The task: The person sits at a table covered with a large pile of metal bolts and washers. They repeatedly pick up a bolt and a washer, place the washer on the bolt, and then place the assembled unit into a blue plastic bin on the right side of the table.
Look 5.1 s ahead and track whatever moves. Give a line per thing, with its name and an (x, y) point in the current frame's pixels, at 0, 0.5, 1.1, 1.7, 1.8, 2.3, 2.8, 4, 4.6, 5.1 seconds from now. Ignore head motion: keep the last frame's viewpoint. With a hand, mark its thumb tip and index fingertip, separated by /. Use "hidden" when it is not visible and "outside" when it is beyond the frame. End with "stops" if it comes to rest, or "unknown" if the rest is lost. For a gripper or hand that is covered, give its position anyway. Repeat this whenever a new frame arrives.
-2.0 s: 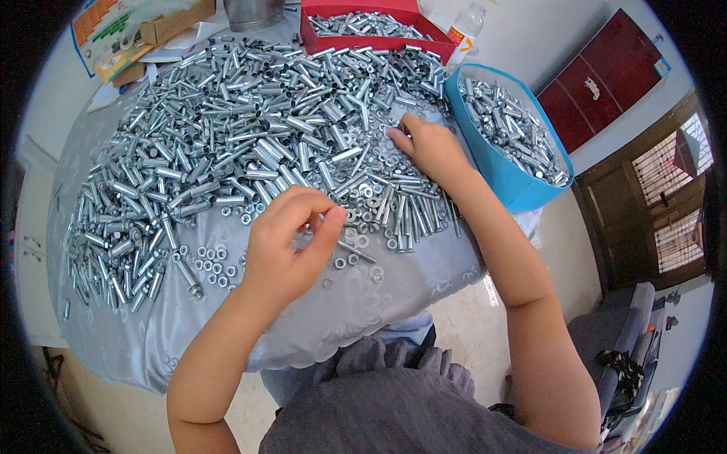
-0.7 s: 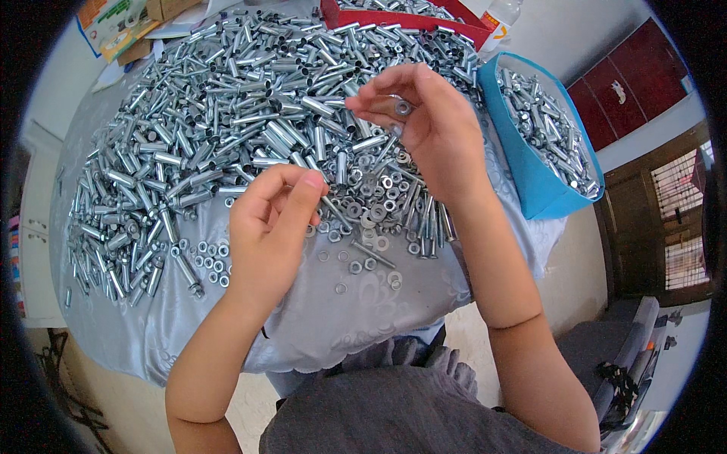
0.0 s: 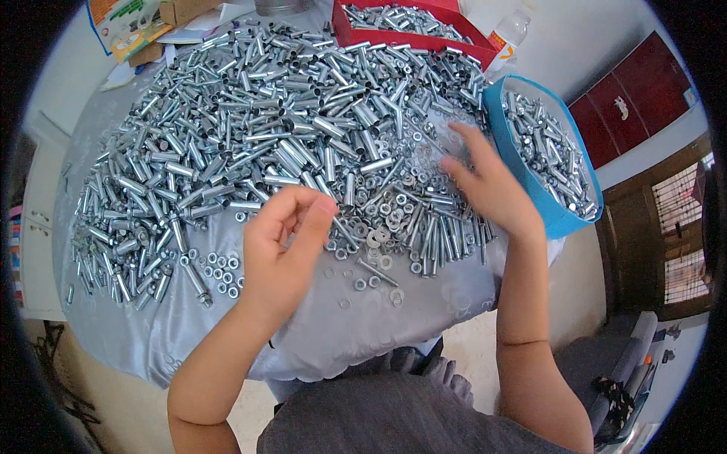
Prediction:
steel bolt: (345, 234) (345, 234) (345, 234) (345, 234) (345, 234) (345, 234) (345, 234) hidden (346, 203) (332, 200)
steel sleeve: hidden hidden hidden hidden hidden (425, 108) (435, 124) (380, 174) (390, 171) (377, 166)
steel sleeve: hidden hidden hidden hidden hidden hidden (404, 124) (386, 225) stops
left hand: (329, 207)/(331, 211) (340, 212)/(339, 217) (338, 214)/(337, 218) (338, 215)/(337, 220) (334, 214)/(334, 220) (285, 179)/(299, 188) (287, 182)/(301, 192) (319, 233)/(342, 221) (330, 222)/(327, 206) (328, 216)/(321, 205)
right hand: (448, 158)/(459, 130) (419, 155)/(458, 120) (399, 128)/(408, 94) (414, 146)/(423, 130) (414, 144)/(424, 133) (398, 114)/(398, 104) (419, 126)/(400, 93) (365, 195)/(360, 165) (395, 152)/(377, 152) (390, 150)/(376, 153)

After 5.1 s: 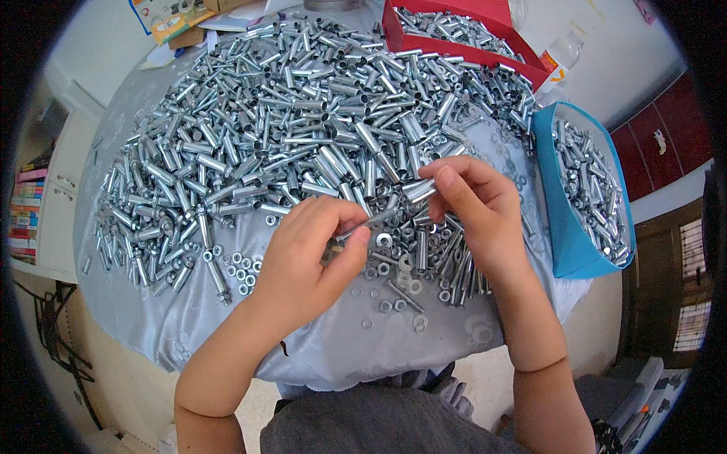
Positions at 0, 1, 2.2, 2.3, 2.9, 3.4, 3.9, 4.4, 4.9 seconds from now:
steel bolt: (370, 221) (356, 215) (352, 261) (353, 259) (356, 261) (338, 281) (339, 284) (340, 256) (339, 259)
steel sleeve: (421, 190) (396, 209) (354, 261) (355, 259) (358, 262) (340, 283) (339, 285) (342, 255) (344, 257)
flat steel washer: hidden hidden hidden hidden hidden (362, 235) (355, 252) (348, 269) (348, 270)
left hand: (363, 235)/(357, 223) (334, 201)/(347, 203) (338, 207)/(361, 209) (337, 210)/(359, 211) (339, 223)/(355, 229) (347, 233)/(365, 238) (362, 244)/(387, 245) (321, 224)/(357, 210) (313, 223)/(352, 208)
right hand: (437, 175)/(422, 174) (408, 203)/(403, 191) (373, 257)/(358, 231) (373, 256)/(359, 230) (364, 268)/(365, 238) (372, 262)/(358, 219) (385, 254)/(390, 238) (365, 290)/(364, 267) (358, 288)/(360, 267)

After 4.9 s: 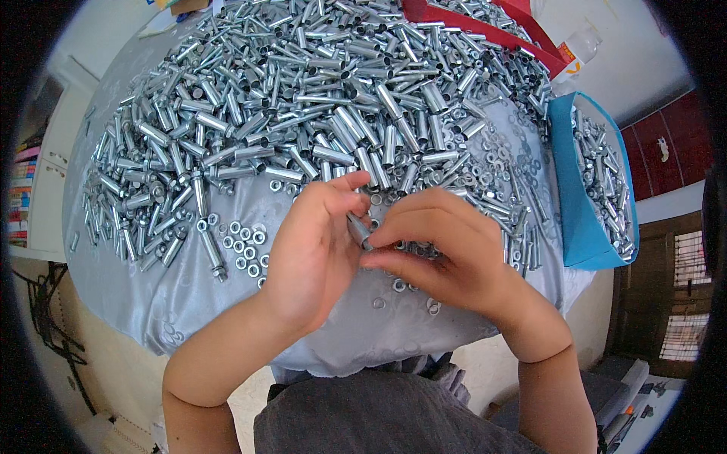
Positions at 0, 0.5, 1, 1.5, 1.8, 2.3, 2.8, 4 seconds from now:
steel bolt: (358, 229) (358, 230) (389, 224) (396, 236) (391, 231) (341, 209) (358, 217) (385, 251)
steel sleeve: (358, 229) (358, 230) (389, 224) (396, 236) (389, 232) (338, 210) (356, 218) (385, 251)
flat steel washer: (367, 243) (369, 239) (389, 232) (410, 225) (409, 222) (354, 204) (372, 213) (397, 252)
steel spring washer: hidden hidden hidden hidden hidden (431, 254) (423, 235) (415, 249)
left hand: (327, 189)/(368, 176) (323, 185)/(375, 182) (356, 191)/(419, 205) (384, 179)/(427, 233) (375, 179)/(375, 254) (336, 170)/(314, 238) (355, 175)/(327, 239) (386, 213)/(367, 275)
right hand: (377, 264)/(383, 239) (398, 258)/(394, 238) (415, 219)/(422, 200) (411, 241)/(429, 216) (421, 233)/(436, 208) (455, 259)/(444, 243) (442, 242)/(442, 232) (427, 267)/(430, 244)

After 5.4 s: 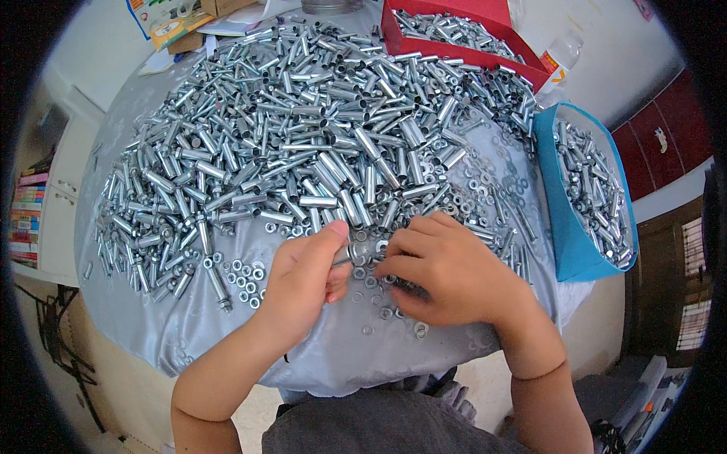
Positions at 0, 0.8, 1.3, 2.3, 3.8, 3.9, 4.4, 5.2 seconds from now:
steel bolt: (343, 254) (363, 269) (361, 275) (364, 270) (362, 269) (363, 271) (366, 268) (380, 285)
steel sleeve: (342, 254) (363, 269) (361, 275) (364, 270) (362, 269) (363, 271) (369, 268) (380, 285)
flat steel washer: (357, 252) (375, 268) (371, 275) (376, 270) (373, 269) (375, 271) (379, 268) hidden
steel spring washer: (361, 252) (378, 268) (375, 275) (378, 270) (376, 270) (377, 271) hidden hidden
steel hex nut: (371, 280) (390, 267) (383, 277) (386, 271) (382, 271) (383, 272) (386, 268) hidden
left hand: (337, 222)/(325, 274) (359, 232)/(349, 287) (363, 234)/(348, 287) (362, 237)/(355, 293) (361, 238)/(357, 293) (360, 238)/(360, 292) (366, 245)/(367, 280) (393, 298)/(362, 282)
right hand: (404, 290)/(391, 276) (400, 262)/(395, 246) (395, 276)/(383, 259) (394, 297)/(391, 253) (396, 286)/(394, 255) (396, 285)/(393, 256) (389, 285)/(400, 267) (398, 269)/(400, 302)

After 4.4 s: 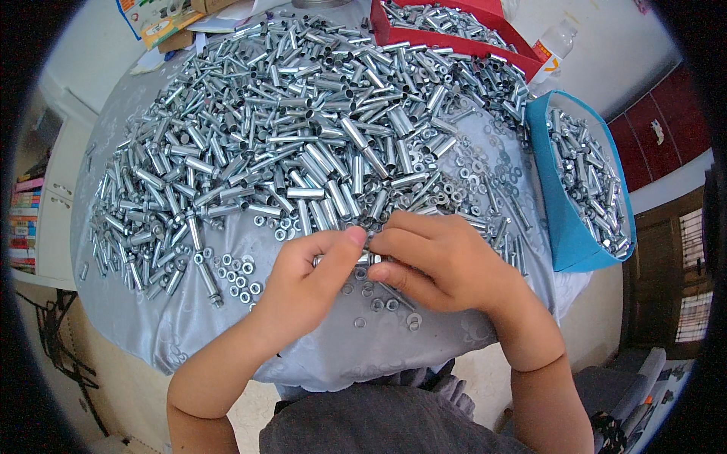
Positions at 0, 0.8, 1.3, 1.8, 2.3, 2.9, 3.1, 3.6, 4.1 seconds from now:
steel bolt: (356, 259) (370, 276) (191, 151) hidden hidden hidden hidden hidden hidden
steel sleeve: (359, 259) (370, 276) (191, 151) hidden hidden hidden hidden hidden hidden
steel bolt: hidden hidden (373, 256) (373, 256) (373, 256) (371, 254) (368, 250) (364, 258) (358, 243)
steel sleeve: hidden hidden (403, 256) (403, 256) (403, 256) (405, 260) (402, 250) (407, 236) (404, 222)
left hand: (356, 235)/(357, 271) (384, 289)/(352, 274) (171, 150)/(227, 153) outside outside (358, 260)/(362, 245) (352, 253)/(358, 240) (347, 267)/(346, 253) (338, 248)/(333, 231)
right hand: (379, 276)/(390, 257) (387, 259)/(391, 293) (450, 159)/(446, 210) (511, 123)/(498, 156) (469, 138)/(465, 164) (416, 268)/(408, 256) (412, 261)/(410, 244) (418, 244)/(418, 229) (414, 232)/(413, 216)

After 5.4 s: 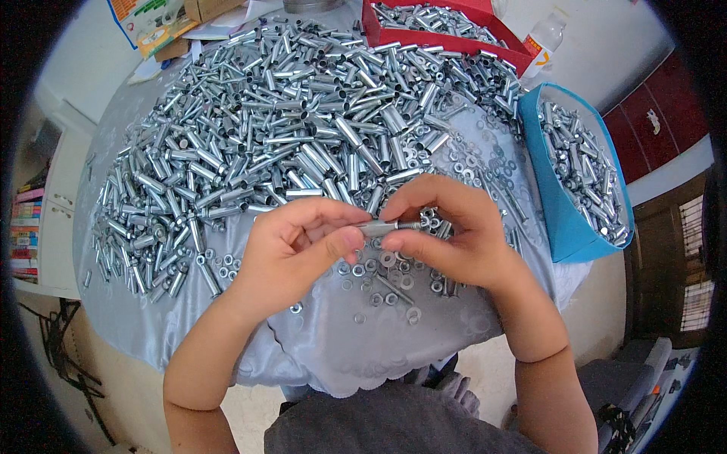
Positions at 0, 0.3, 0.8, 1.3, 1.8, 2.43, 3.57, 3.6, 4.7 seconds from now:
steel bolt: (371, 228) (372, 223) (348, 244) (343, 236) (347, 236) (346, 236) (336, 228) (336, 228) (346, 237)
steel sleeve: (379, 228) (370, 223) (344, 244) (337, 236) (343, 236) (342, 236) (332, 228) (332, 228) (343, 237)
flat steel washer: hidden hidden hidden hidden hidden (380, 245) (349, 225) (349, 226) (360, 236)
steel spring washer: hidden hidden hidden hidden hidden hidden (365, 249) (363, 251) (373, 236)
left hand: (353, 236)/(362, 218) (346, 222)/(358, 222) (327, 222)/(326, 257) (318, 209)/(317, 252) (329, 213)/(321, 256) (328, 211)/(323, 253) (316, 204)/(323, 249) (314, 203)/(322, 249) (328, 213)/(328, 257)
right hand: (387, 244)/(388, 211) (390, 240)/(394, 213) (392, 269)/(395, 249) (405, 259)/(398, 248) (399, 265)/(394, 254) (396, 253)/(393, 243) (382, 256)/(378, 242) (383, 255)/(376, 243) (379, 243)/(384, 231)

